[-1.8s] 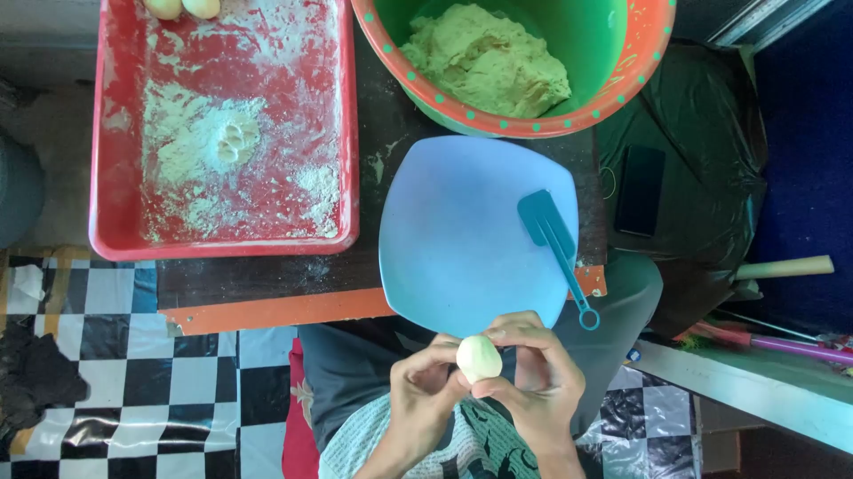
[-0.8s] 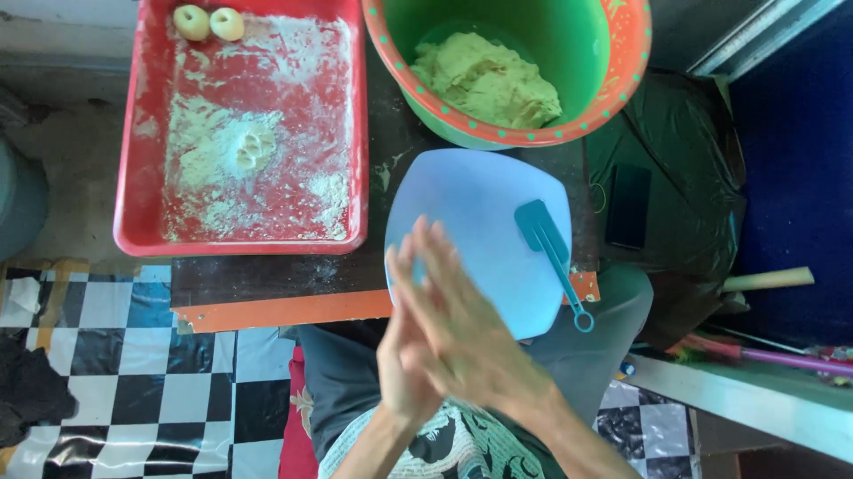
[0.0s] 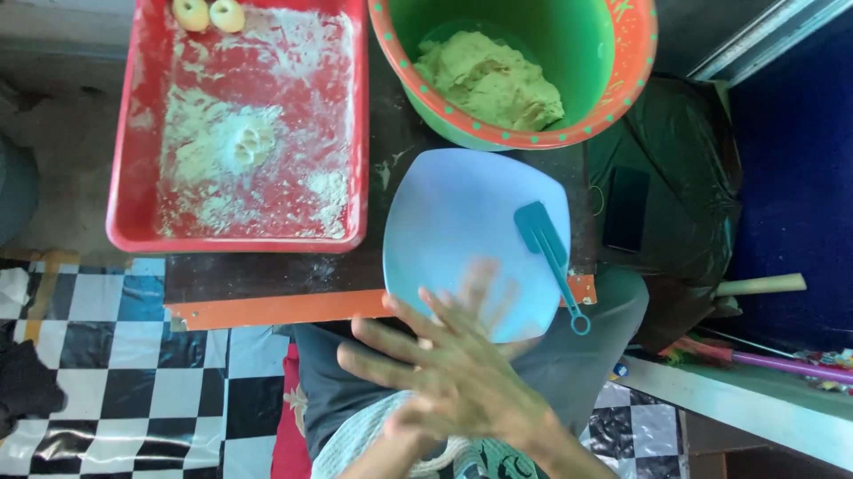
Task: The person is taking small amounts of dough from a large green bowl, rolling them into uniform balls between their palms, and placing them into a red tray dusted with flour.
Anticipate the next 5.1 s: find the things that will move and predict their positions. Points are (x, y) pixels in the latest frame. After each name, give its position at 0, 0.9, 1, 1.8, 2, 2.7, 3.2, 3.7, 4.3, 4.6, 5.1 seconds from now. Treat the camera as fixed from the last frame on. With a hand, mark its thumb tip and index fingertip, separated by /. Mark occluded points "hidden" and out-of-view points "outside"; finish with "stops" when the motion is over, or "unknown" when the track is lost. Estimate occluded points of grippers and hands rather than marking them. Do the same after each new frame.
small pale dough ball: hidden hidden (475, 347) hidden hidden hidden hidden (445, 376) (491, 358) (478, 373) (481, 371)
left hand: (424, 305)/(463, 256) (459, 296)/(494, 266) (448, 289)/(490, 266) (437, 290)/(469, 246) (426, 339)/(431, 274) (460, 313)/(457, 283) (456, 320)/(473, 270) (341, 300)/(353, 239) (479, 381)/(480, 332) (482, 406)/(473, 342) (483, 408)/(469, 352)
right hand: (387, 435)/(347, 358) (508, 359)/(480, 247) (586, 353)/(526, 230) (429, 419)/(406, 305) (423, 419)/(403, 313) (420, 357)/(409, 300) (451, 408)/(428, 299) (437, 400)/(444, 340) (499, 382)/(511, 366) (512, 396)/(520, 376) (499, 403)/(498, 371)

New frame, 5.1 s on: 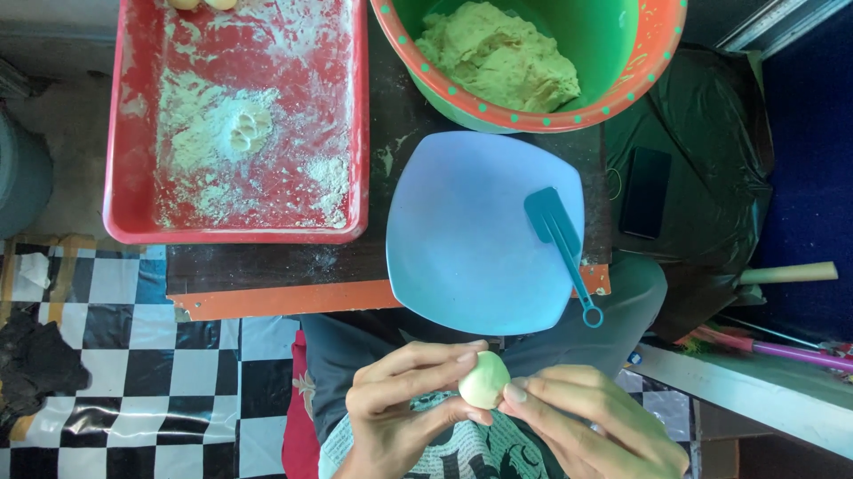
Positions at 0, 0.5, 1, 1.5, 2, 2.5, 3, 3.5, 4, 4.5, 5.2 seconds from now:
small pale dough ball: (484, 379) (479, 377) (480, 379) (473, 370) (492, 383) (483, 387) (480, 368) (481, 363) (498, 367) (490, 377) (483, 393)
left hand: (486, 418)/(472, 360) (483, 414)/(466, 354) (483, 414)/(469, 360) (455, 376)/(461, 324) (478, 403)/(489, 346) (480, 417)/(480, 358) (472, 392)/(468, 350) (468, 370)/(477, 351) (484, 380)/(477, 336) (495, 409)/(486, 352) (472, 408)/(467, 383)
right hand: (503, 411)/(502, 380) (504, 411)/(499, 381) (496, 421)/(486, 382) (504, 405)/(521, 355) (510, 406)/(522, 381) (505, 403)/(504, 388) (504, 404)/(499, 376) (485, 398)/(510, 327) (493, 402)/(508, 333) (503, 407)/(525, 344) (503, 406)/(501, 403)

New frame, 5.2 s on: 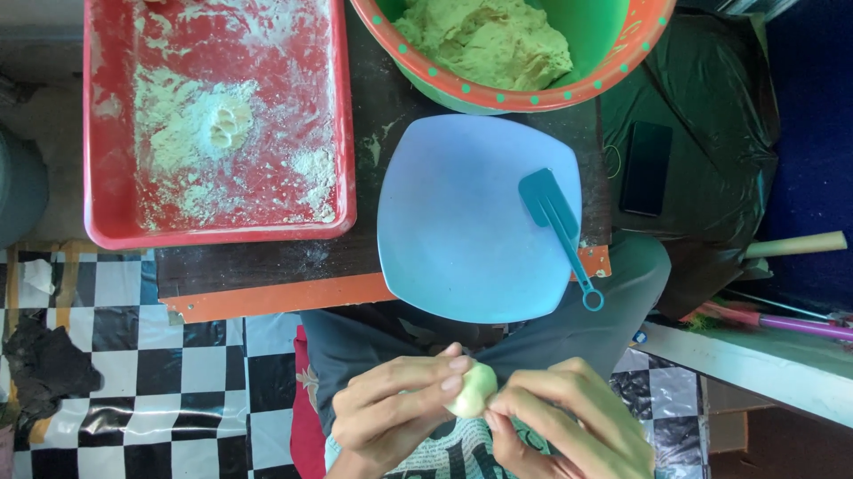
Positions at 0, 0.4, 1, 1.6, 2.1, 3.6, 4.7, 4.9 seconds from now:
small pale dough ball: (473, 389) (474, 382) (464, 383) (449, 331) hidden hidden (463, 365) (459, 381)
left hand: (462, 404)/(456, 379) (474, 400)/(455, 366) (472, 403)/(452, 362) (404, 267)/(474, 232) (399, 290)/(438, 227) (445, 296)/(490, 242) (438, 295)/(484, 261) (442, 295)/(496, 263)
right hand: (493, 400)/(492, 397) (491, 397)/(487, 389) (493, 424)/(500, 379) (524, 354)/(478, 318) (387, 376)/(345, 297) (431, 375)/(393, 303) (429, 435)/(396, 331) outside/(409, 363)

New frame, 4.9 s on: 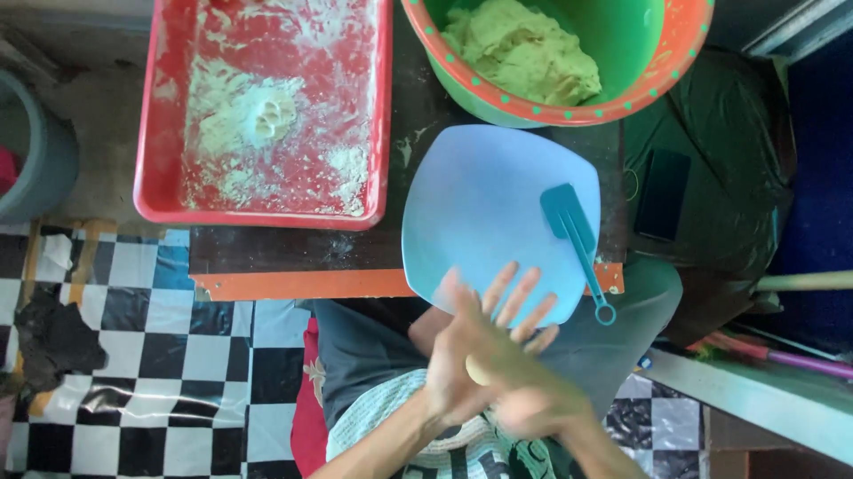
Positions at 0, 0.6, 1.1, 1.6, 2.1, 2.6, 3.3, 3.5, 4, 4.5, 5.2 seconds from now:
small pale dough ball: (477, 369) (481, 355) (483, 344) (461, 359) (456, 343) (453, 352) (448, 358) (448, 356) (455, 333) (444, 360) (440, 363)
left hand: (465, 289)/(517, 265) (432, 291)/(465, 240) (435, 310)/(458, 238) (349, 302)/(362, 221) (423, 288)/(495, 296) (403, 315)/(479, 296) (403, 344)/(467, 292) (403, 345)/(465, 290) (388, 338)/(441, 262) (393, 327)/(458, 290) (390, 319)/(472, 280)
right hand: (499, 468)/(436, 344) (488, 410)/(457, 323) (501, 335)/(475, 245) (461, 378)/(461, 321) (471, 364)/(493, 323) (480, 365)/(484, 350) (473, 371)/(471, 364) (471, 371)/(468, 363) (461, 362)/(475, 325) (470, 381)/(474, 359) (470, 380)/(463, 367)

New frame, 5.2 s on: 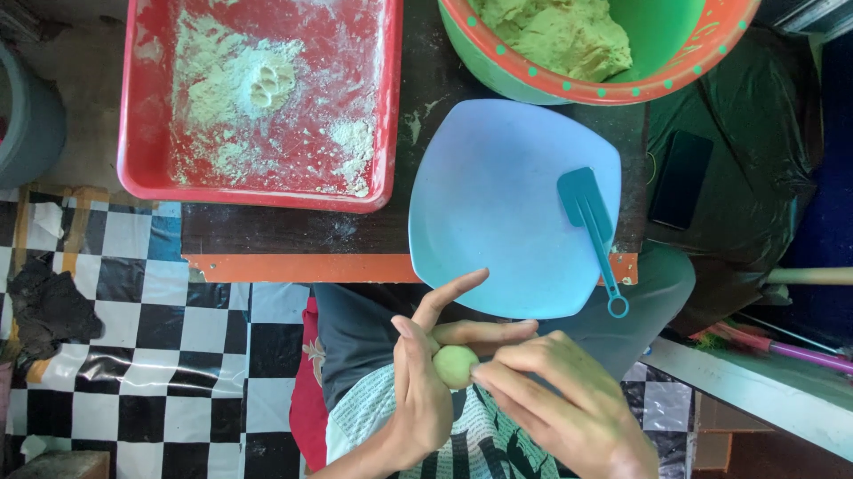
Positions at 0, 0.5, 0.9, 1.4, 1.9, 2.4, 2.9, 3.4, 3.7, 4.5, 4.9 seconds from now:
small pale dough ball: (454, 366) (455, 372) (470, 340) (469, 365) (466, 359) (462, 379) (469, 359) (475, 340) (476, 343) (479, 349) (481, 352)
left hand: (404, 321)/(488, 275) (412, 336)/(485, 272) (410, 314)/(476, 252) (430, 297)/(513, 269) (400, 327)/(500, 299) (433, 397)/(506, 330) (429, 303)/(486, 226) (453, 272)/(500, 231) (470, 284)/(502, 241) (443, 286)/(499, 222) (469, 268)/(513, 225)
right hand: (485, 383)/(479, 370) (482, 385)/(473, 376) (468, 371)/(491, 333) (482, 384)/(479, 339) (485, 380)/(489, 365) (472, 378)/(480, 385) (462, 351)/(463, 249) (455, 408)/(401, 309) (461, 335)/(429, 263) (458, 456)/(418, 316) (451, 449)/(424, 282)

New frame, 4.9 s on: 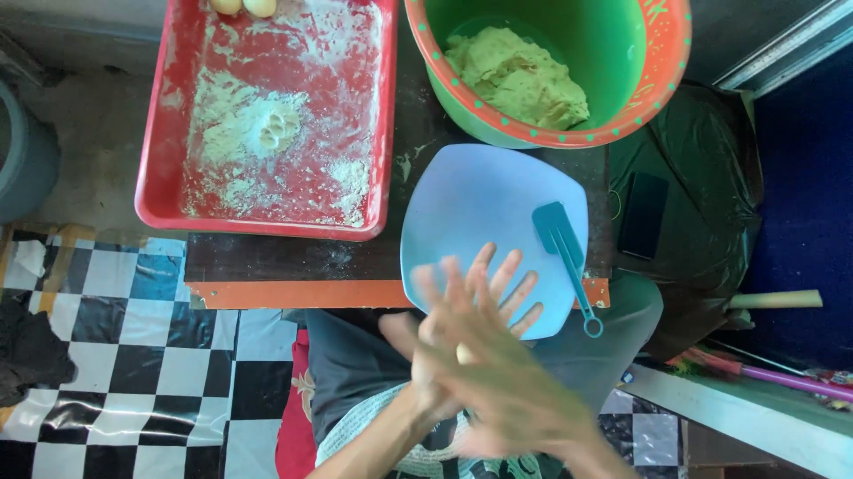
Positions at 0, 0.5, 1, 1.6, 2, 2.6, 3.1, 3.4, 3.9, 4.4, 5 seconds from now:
small pale dough ball: (465, 354) hidden hidden (468, 348) (458, 353) (457, 333) (456, 347) (455, 356) (454, 371) hidden hidden
left hand: (454, 282)/(492, 246) (443, 298)/(501, 263) (443, 280)/(488, 246) (423, 314)/(434, 272) (346, 305)/(349, 225) (453, 278)/(506, 272) (430, 283)/(461, 239) (439, 291)/(405, 281) (442, 292)/(481, 256) (433, 305)/(479, 259) (369, 414)/(362, 294)
right hand: (440, 434)/(415, 290) (420, 367)/(381, 292) (427, 448)/(384, 337) (499, 308)/(460, 250) (452, 376)/(445, 323) (463, 368)/(478, 319) (399, 369)/(388, 283) (393, 367)/(413, 271) (450, 370)/(441, 275) outside/(486, 372) (377, 384)/(363, 279)

